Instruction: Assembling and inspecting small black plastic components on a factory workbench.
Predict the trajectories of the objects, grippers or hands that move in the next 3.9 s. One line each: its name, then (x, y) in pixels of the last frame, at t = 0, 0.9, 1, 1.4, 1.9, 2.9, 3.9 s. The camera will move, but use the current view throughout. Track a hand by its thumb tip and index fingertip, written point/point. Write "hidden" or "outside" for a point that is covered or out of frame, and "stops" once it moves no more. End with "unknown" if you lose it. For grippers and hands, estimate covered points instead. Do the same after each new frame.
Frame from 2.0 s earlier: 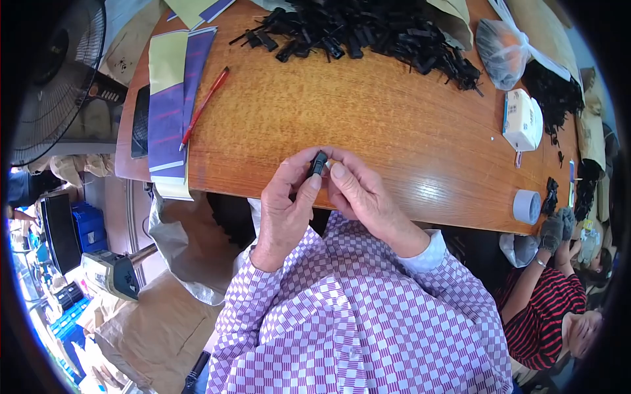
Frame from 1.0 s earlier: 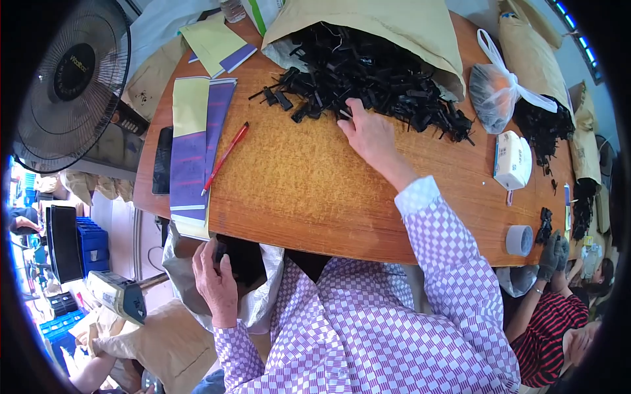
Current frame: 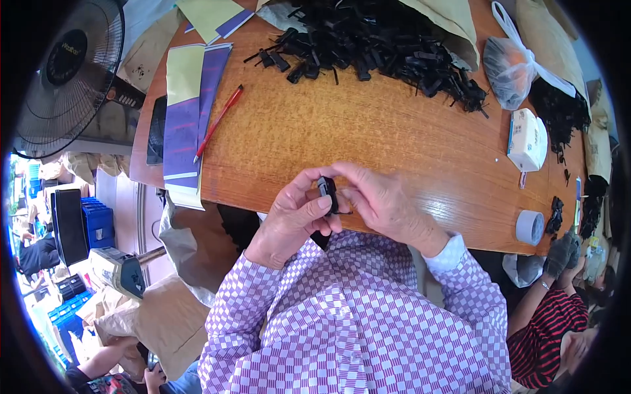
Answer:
small black plastic component: (328, 194) (314, 189) (324, 191) (346, 183) (340, 167) (323, 191) (298, 179)
left hand: (327, 196)/(336, 175) (322, 195)/(317, 178) (331, 195)/(327, 178) (351, 190)/(350, 173) (346, 171)/(343, 148) (325, 203)/(327, 172) (297, 180)/(301, 160)
right hand: (343, 193)/(340, 166) (328, 196)/(325, 195) (336, 196)/(337, 194) (357, 191)/(357, 189) (371, 177)/(365, 168) (339, 191)/(329, 184) (340, 108)/(333, 92)

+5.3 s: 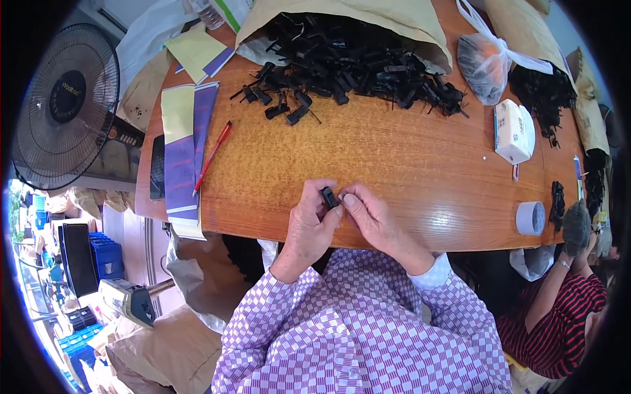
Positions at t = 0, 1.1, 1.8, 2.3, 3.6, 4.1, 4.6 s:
small black plastic component: (329, 198) (312, 198) (344, 193) (320, 197) hidden hidden hidden
small black plastic component: (276, 111) (276, 111) (276, 111) (276, 111) (304, 156) (332, 185) (326, 191)
left hand: (339, 209)/(334, 185) (303, 193)/(316, 172) (339, 203)/(344, 178) (319, 207)/(321, 184) (311, 177)/(284, 136) (341, 195)/(336, 167) (330, 196)/(326, 180)
right hand: (346, 200)/(343, 199) (331, 190)/(325, 184) (356, 197)/(339, 192) (328, 202)/(316, 197) (322, 167)/(319, 171) (353, 183)/(347, 184) (334, 192)/(334, 194)

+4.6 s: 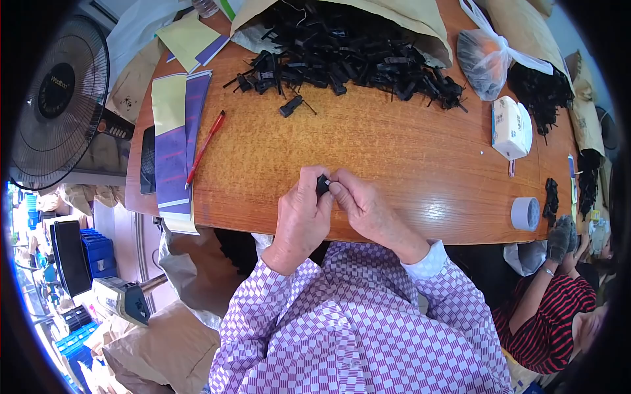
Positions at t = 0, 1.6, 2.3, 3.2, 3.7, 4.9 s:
small black plastic component: (322, 185) (336, 187) (296, 188) (316, 215) (317, 210) hidden
small black plastic component: (291, 105) (291, 105) (291, 105) (315, 183) (340, 201) (310, 200)
left hand: (328, 191)/(323, 175) (338, 197)/(340, 170) (294, 198)/(290, 173) (305, 179)/(319, 177) (344, 206)/(340, 185) (314, 206)/(305, 188)
right hand: (332, 187)/(332, 188) (349, 192)/(331, 183) (298, 184)/(290, 173) (342, 196)/(344, 189) (360, 206)/(356, 204) (317, 201)/(317, 201)

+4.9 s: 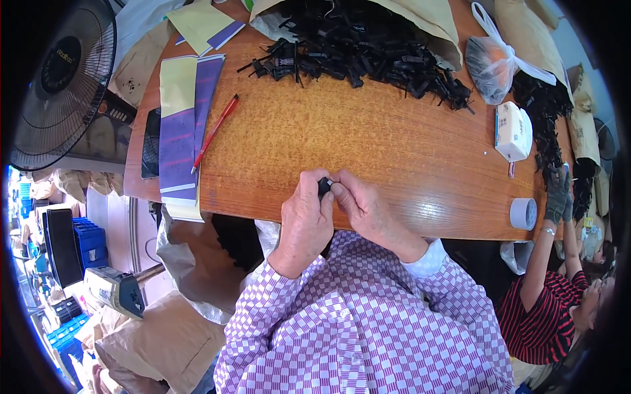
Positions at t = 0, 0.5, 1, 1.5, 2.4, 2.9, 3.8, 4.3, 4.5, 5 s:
small black plastic component: hidden (312, 209) (354, 224) hidden hidden hidden hidden hidden hidden hidden
small black plastic component: (324, 187) (322, 177) (369, 201) (354, 192) (278, 211) hidden hidden hidden hidden hidden
heap of black plastic components: (360, 51) (360, 51) (360, 51) (360, 51) (360, 51) (360, 51) (360, 51) (360, 51) (360, 51) (382, 73)
left hand: (328, 193)/(322, 174) (320, 168)/(321, 148) (372, 195)/(380, 181) (357, 202)/(364, 175) (278, 222)/(277, 205) (231, 212)/(218, 192) (300, 31)/(303, 14) (317, 2)/outside outside (344, 18)/(335, 0)
right hand: (333, 188)/(332, 189) (366, 185)/(354, 185) (374, 192)/(362, 182) (371, 182)/(358, 171) (300, 212)/(287, 194) (368, 168)/(369, 163) (348, 170)/(350, 164) (348, 177)/(347, 168) (346, 171)/(347, 166) (342, 165)/(343, 160)

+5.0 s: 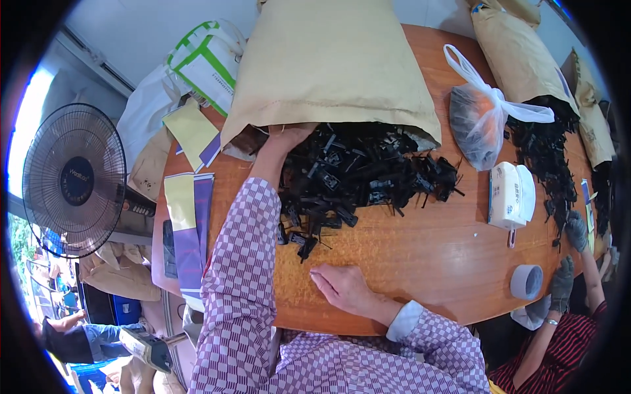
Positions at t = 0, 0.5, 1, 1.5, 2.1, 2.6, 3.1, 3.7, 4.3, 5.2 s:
small black plastic component: hidden hidden hidden hidden (294, 265) (303, 306) (298, 293) (295, 292) (274, 288) (297, 294)
heap of black plastic components: (355, 172) (364, 179) (344, 182) stops
left hand: (312, 116)/(303, 94) (326, 134)/(333, 128) (268, 198)/(274, 191) (282, 241)/(279, 234) (276, 255)/(270, 258) (294, 316)/(296, 305) (303, 303)/(298, 288) (296, 296)/(294, 282) (272, 295)/(266, 274) (305, 302)/(297, 282)
right hand: (315, 279)/(317, 274) (315, 265)/(316, 261) (323, 260)/(322, 254) (334, 248)/(333, 236) (298, 273)/(299, 256) (313, 296)/(307, 292) (312, 301)/(304, 284) (300, 297)/(294, 280) (307, 296)/(301, 282) (305, 299)/(304, 300)

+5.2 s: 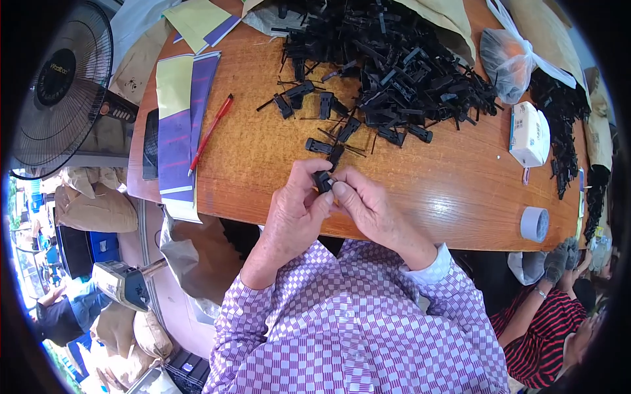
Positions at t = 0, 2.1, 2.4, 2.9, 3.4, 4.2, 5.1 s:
small black plastic component: (322, 181) (293, 200) (296, 205) (278, 197) (297, 239) hidden hidden
small black plastic component: (318, 147) (312, 173) (311, 175) (302, 170) (317, 195) (323, 192) (286, 216)
left hand: (330, 195)/(324, 166) (317, 185)/(307, 163) (312, 187)/(309, 165) (303, 182)/(293, 154) (309, 199)/(314, 172) (319, 212)/(305, 187) (294, 220)/(284, 207)
right hand: (337, 185)/(331, 191) (319, 182)/(310, 166) (317, 181)/(310, 163) (326, 180)/(319, 167) (330, 188)/(321, 173) (327, 191)/(321, 189) (294, 220)/(295, 217)

